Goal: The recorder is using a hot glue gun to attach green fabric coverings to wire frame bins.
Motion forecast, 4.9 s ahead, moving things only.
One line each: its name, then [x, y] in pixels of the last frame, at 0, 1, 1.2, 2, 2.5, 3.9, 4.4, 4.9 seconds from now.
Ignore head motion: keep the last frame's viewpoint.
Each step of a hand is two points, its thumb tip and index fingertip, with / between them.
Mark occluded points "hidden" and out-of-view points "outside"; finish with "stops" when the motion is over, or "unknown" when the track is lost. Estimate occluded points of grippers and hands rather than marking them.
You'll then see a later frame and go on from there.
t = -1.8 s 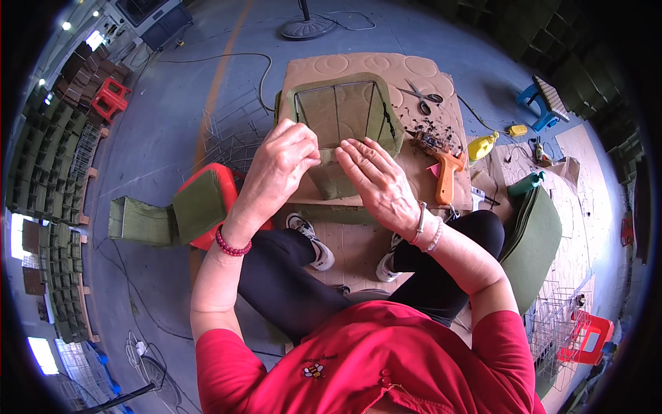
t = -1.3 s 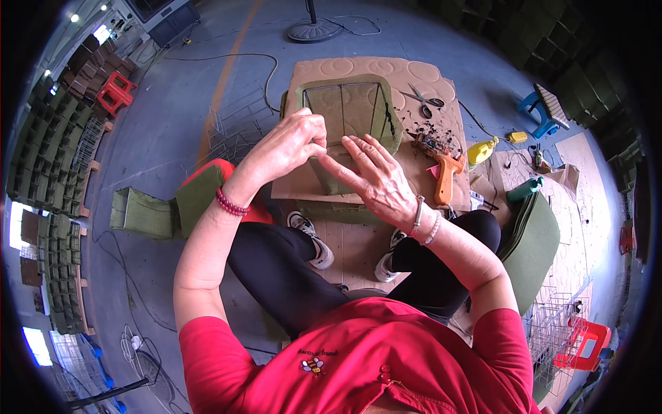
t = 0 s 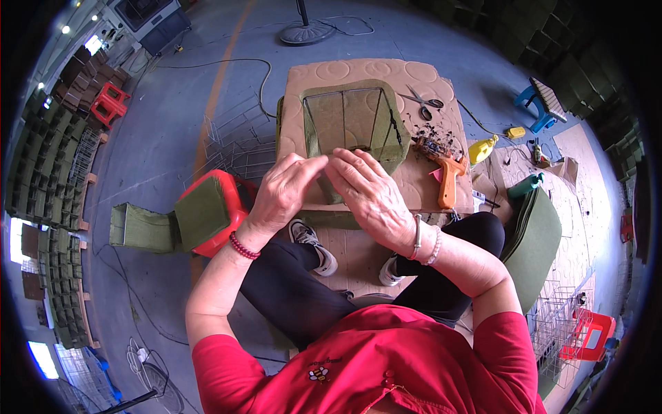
left hand: [311, 176]/[322, 158] [321, 180]/[338, 145] [326, 179]/[348, 149] [325, 172]/[349, 141] [318, 178]/[332, 147] [365, 168]/[374, 130] [367, 183]/[374, 141] [353, 165]/[359, 140]
right hand: [343, 197]/[331, 167] [382, 183]/[369, 163] [384, 182]/[376, 175] [360, 177]/[354, 162] [408, 188]/[395, 174] [397, 194]/[376, 170] [396, 189]/[368, 171] [393, 160]/[376, 138]

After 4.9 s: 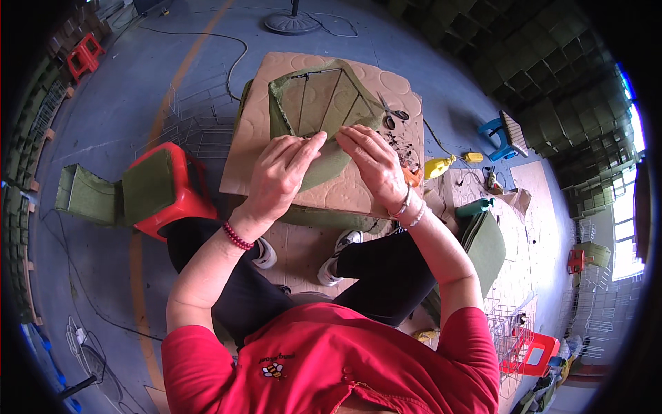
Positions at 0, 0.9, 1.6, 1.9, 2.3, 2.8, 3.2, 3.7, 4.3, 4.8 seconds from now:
wire frame bin covered in green fabric: [323, 122] [326, 122] [326, 123] [324, 122] [321, 125] [314, 109] [313, 104] [307, 128] stops
left hand: [313, 157]/[325, 131] [320, 153]/[337, 121] [319, 153]/[331, 126] [322, 142]/[331, 116] [308, 157]/[325, 128] [316, 113]/[328, 84] [346, 111]/[361, 94] [296, 179]/[305, 170] [316, 166]/[330, 153] [321, 147]/[337, 125]
right hand: [354, 159]/[341, 134] [353, 151]/[345, 131] [361, 150]/[353, 131] [368, 142]/[355, 132] [335, 156]/[328, 139] [365, 136]/[351, 114] [370, 121]/[358, 109] [350, 149]/[342, 133] [347, 172]/[341, 154] [337, 175]/[335, 161]

